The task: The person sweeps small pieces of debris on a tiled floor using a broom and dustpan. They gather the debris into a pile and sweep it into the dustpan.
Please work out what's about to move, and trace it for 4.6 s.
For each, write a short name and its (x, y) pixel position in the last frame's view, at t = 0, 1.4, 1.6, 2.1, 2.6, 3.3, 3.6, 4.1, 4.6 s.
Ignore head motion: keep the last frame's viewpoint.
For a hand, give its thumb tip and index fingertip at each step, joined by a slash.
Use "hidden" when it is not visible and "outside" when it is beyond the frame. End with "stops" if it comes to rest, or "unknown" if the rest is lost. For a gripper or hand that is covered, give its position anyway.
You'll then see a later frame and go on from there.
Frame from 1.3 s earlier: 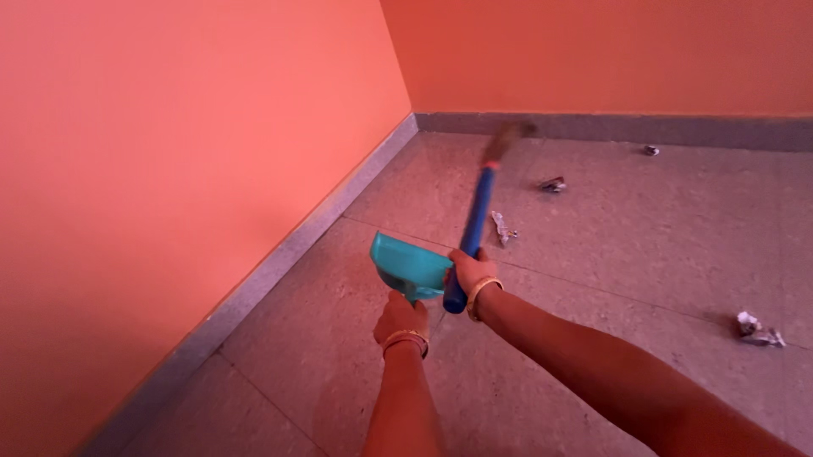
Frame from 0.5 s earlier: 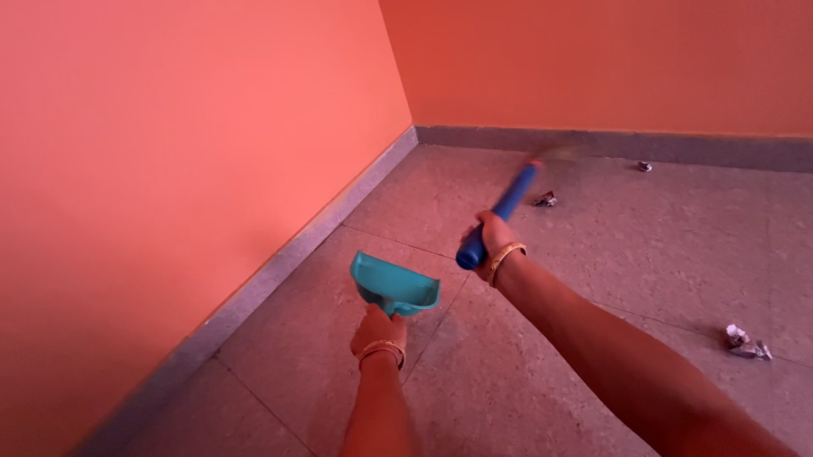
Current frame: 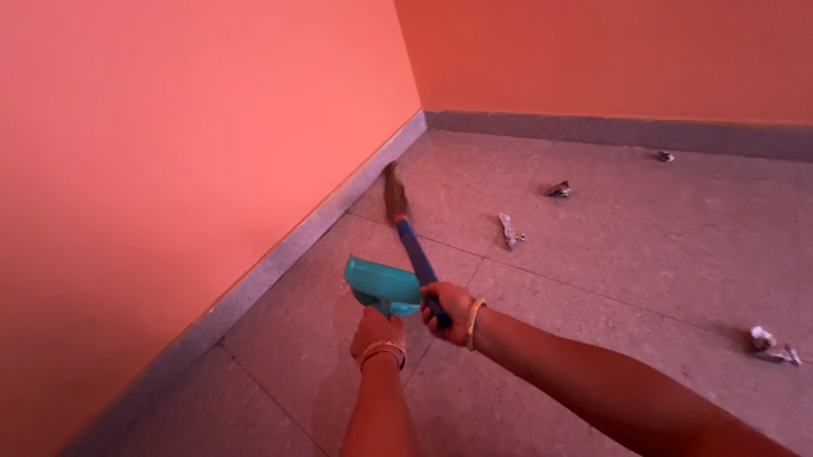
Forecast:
grass broom with blue handle: (409, 241) (463, 226) (447, 228) (433, 196) (444, 215) (544, 195) (449, 245) (410, 284) (386, 280)
teal plastic dustpan: (382, 287) (335, 282) (335, 279) (339, 282) (332, 286) (349, 271) (345, 278) (410, 298) (463, 290)
left hand: (394, 314)/(374, 318) (361, 317)/(351, 328) (360, 318)/(350, 329) (358, 323)/(348, 332) (357, 319)/(348, 332) (371, 301)/(360, 315) (364, 296)/(372, 311) (387, 309)/(391, 315) (431, 309)/(437, 315)
right hand: (423, 289)/(427, 300) (400, 314)/(408, 319) (413, 309)/(416, 314) (447, 237)/(450, 243) (398, 291)/(400, 301) (503, 224)/(501, 234) (444, 316)/(452, 326) (461, 337)/(468, 370) (417, 296)/(411, 324)

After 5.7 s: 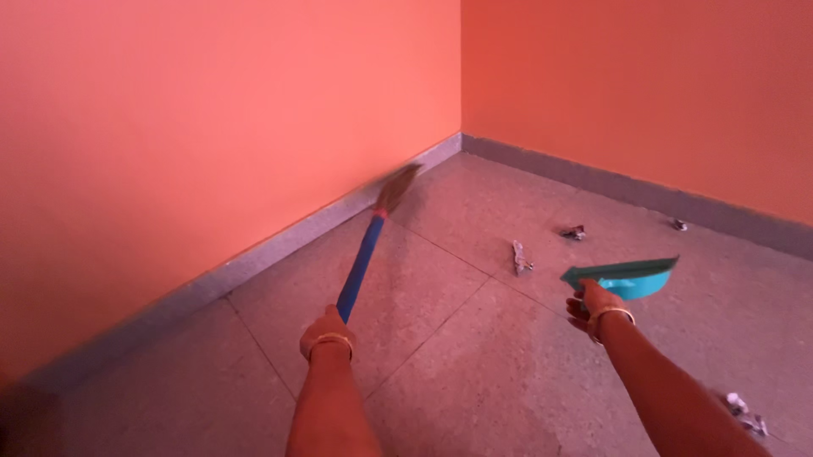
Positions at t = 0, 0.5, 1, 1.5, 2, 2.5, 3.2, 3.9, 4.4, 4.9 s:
grass broom with blue handle: (368, 245) (464, 259) (401, 256) (450, 252) (425, 231) (455, 248) (412, 256) (433, 263) (434, 262) (455, 264)
teal plastic dustpan: (622, 279) (584, 269) (625, 276) (620, 282) (597, 281) (639, 278) (595, 267) (645, 315) (637, 311) (650, 319)
left hand: (343, 330)/(331, 313) (411, 335)/(404, 311) (408, 321)/(392, 310) (423, 335)/(416, 316) (424, 319)/(406, 286) (438, 331)/(429, 296) (425, 322)/(402, 307) (415, 347)/(407, 327) (432, 355)/(421, 339) (453, 319)/(457, 339)
right hand: (582, 282)/(575, 295) (554, 272)/(548, 285) (591, 281)/(584, 295) (591, 284)/(584, 299) (577, 288)/(570, 304) (610, 287)/(603, 304) (562, 277)/(556, 295) (599, 327)/(609, 336) (619, 358)/(646, 362) (468, 315)/(467, 329)

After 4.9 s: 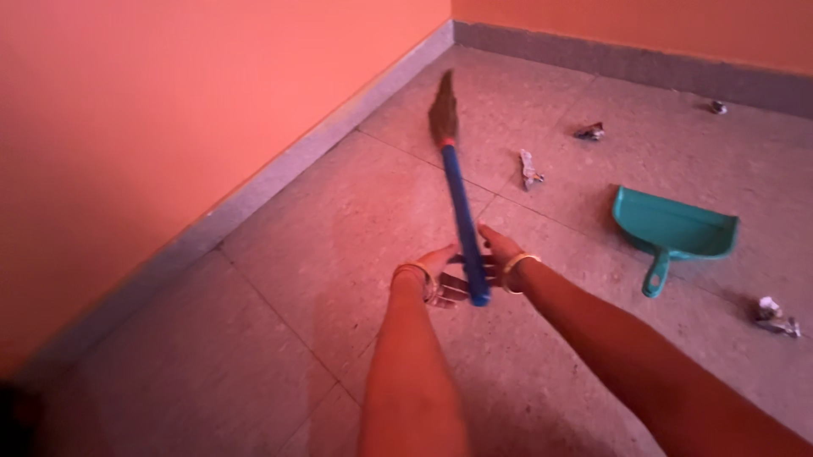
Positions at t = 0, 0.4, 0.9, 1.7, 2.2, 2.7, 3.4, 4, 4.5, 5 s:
grass broom with blue handle: (455, 180) (420, 203) (418, 227) (317, 275) (455, 138) (418, 200) (498, 178) (425, 156) (534, 124) (476, 123)
left hand: (456, 243)/(463, 262) (392, 248)/(381, 253) (372, 282)/(363, 292) (352, 227)/(357, 253) (382, 212)/(395, 224) (368, 209)/(372, 212) (385, 217)/(386, 219) (400, 231)/(401, 236) (447, 239)/(452, 246) (422, 207)/(443, 218)
right hand: (472, 236)/(473, 249) (462, 279)/(474, 280) (518, 270)/(524, 258) (453, 283)/(447, 257) (515, 197)/(531, 185) (490, 268)/(492, 253) (540, 238)/(557, 252) (437, 196)/(437, 214) (479, 182)/(475, 191) (483, 160)/(478, 171)

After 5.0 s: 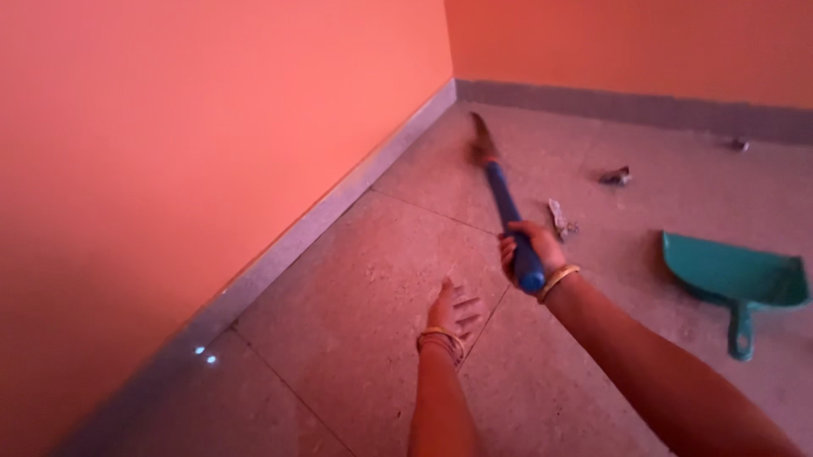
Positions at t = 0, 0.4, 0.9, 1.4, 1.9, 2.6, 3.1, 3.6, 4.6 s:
grass broom with blue handle: (499, 190) (627, 201) (619, 229) (726, 245) (717, 242) outside outside outside (806, 292)
teal plastic dustpan: (736, 277) (736, 277) (736, 277) (736, 277) (736, 277) (736, 277) (736, 277) (706, 245) (677, 379)
left hand: (446, 279)/(467, 289) (492, 260)/(512, 271) (677, 267)/(667, 267) (741, 307)/(719, 294) (719, 291)/(699, 308) (686, 313)/(671, 312) (699, 328)/(651, 314) (684, 304)/(666, 300) (629, 403)/(600, 379)
right hand: (509, 227)/(505, 239) (592, 226)/(593, 238) (706, 345)/(697, 357) (725, 343)/(683, 356) (727, 302)/(714, 320) outside outside outside outside

